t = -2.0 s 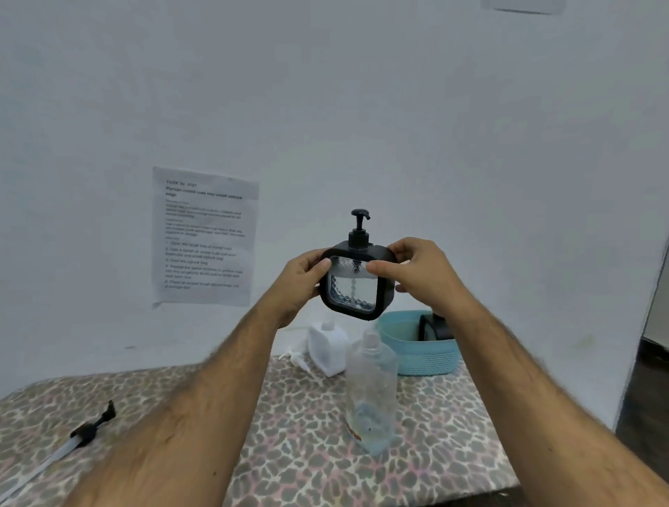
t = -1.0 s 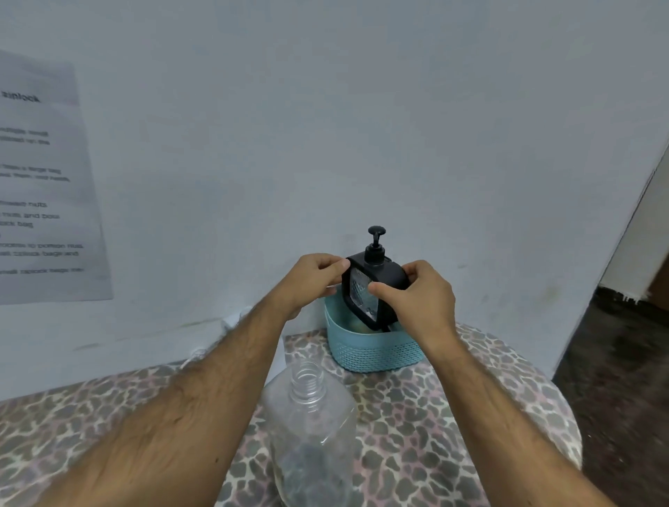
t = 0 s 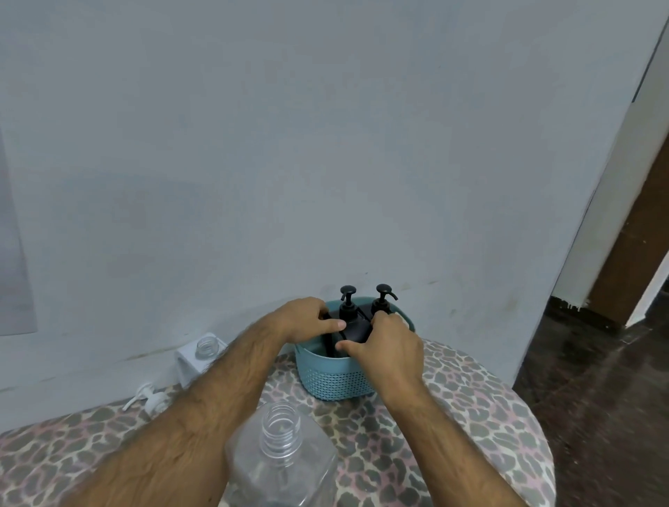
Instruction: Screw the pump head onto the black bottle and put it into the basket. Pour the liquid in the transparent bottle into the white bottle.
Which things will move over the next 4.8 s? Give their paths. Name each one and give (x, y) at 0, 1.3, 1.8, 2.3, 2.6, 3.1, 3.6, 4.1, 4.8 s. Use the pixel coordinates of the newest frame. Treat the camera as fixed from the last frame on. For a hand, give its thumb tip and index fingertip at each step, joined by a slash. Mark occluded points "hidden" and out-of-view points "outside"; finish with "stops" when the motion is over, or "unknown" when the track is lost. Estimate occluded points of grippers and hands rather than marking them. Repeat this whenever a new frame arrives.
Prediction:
white square bottle: (201, 361) (201, 361) (201, 361) (201, 361) (201, 361) (210, 371) (198, 371) (35, 495) outside
left hand: (344, 323)/(323, 328) (338, 323)/(336, 321) (274, 308)/(276, 288) (127, 369)/(133, 335) (71, 428)/(76, 392) (27, 472)/(35, 432) outside outside outside
right hand: (334, 339)/(369, 327) (348, 337)/(365, 327) (315, 300)/(328, 300) (76, 316)/(126, 299) (125, 374)/(179, 329) (198, 403)/(249, 360) (195, 394)/(227, 364) outside/(84, 445) outside

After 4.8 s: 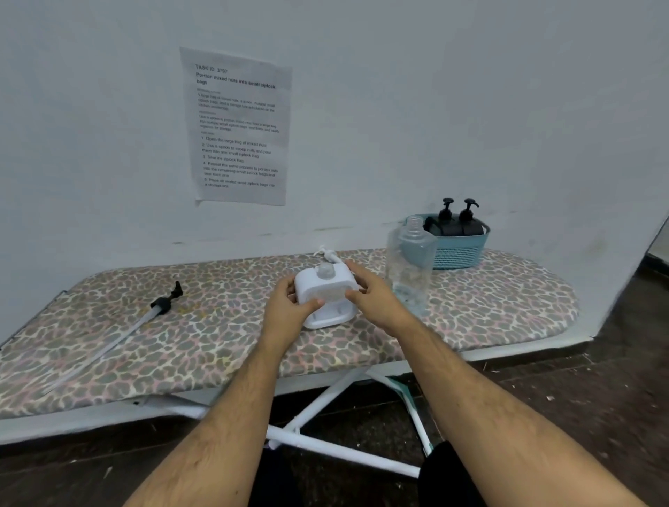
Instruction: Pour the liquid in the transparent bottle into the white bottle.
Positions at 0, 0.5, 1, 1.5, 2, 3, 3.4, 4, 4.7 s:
large transparent bottle: (410, 268) (410, 268) (410, 268) (409, 269) (395, 268) (390, 277) (390, 274) (390, 271) (388, 267)
left hand: (324, 299)/(305, 276) (326, 299)/(302, 284) (326, 302)/(302, 286) (325, 310)/(310, 291) (332, 310)/(310, 288) stops
right hand: (349, 293)/(340, 263) (363, 286)/(361, 284) (401, 265)/(447, 255) (394, 280)/(422, 258) (389, 274)/(404, 248) (390, 286)/(380, 243) (390, 284)/(377, 242) (389, 278)/(373, 239) (389, 273)/(372, 237)

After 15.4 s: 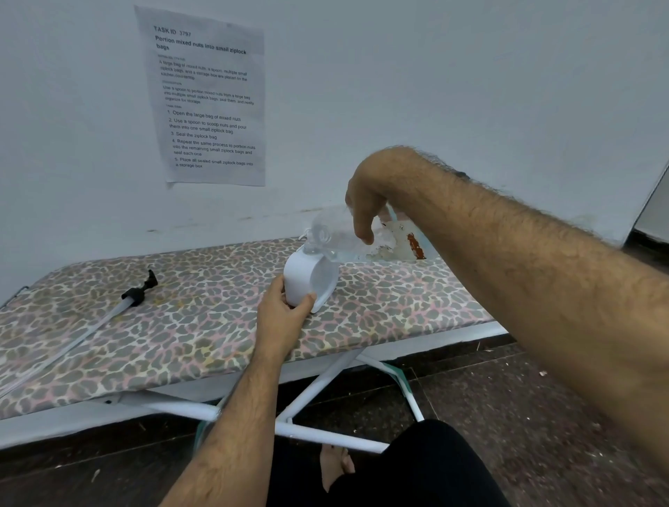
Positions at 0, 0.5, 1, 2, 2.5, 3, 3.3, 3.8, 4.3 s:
large transparent bottle: hidden hidden (371, 234) (373, 228) (371, 226) (371, 224) (372, 223) stops

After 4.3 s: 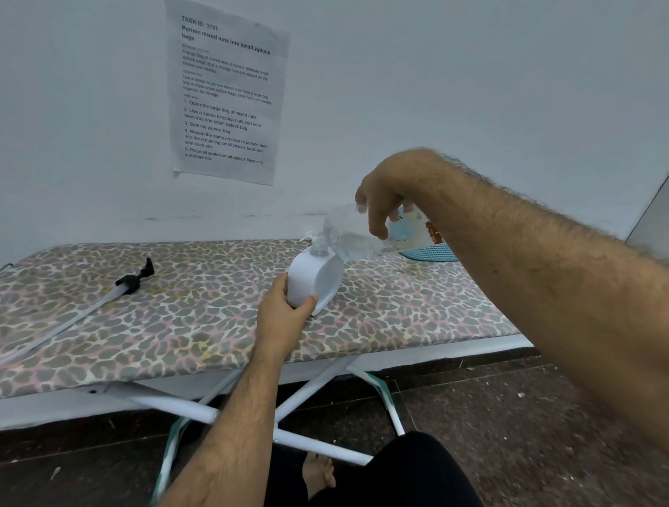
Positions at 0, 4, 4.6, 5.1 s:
large transparent bottle: (383, 226) hidden hidden (343, 182)

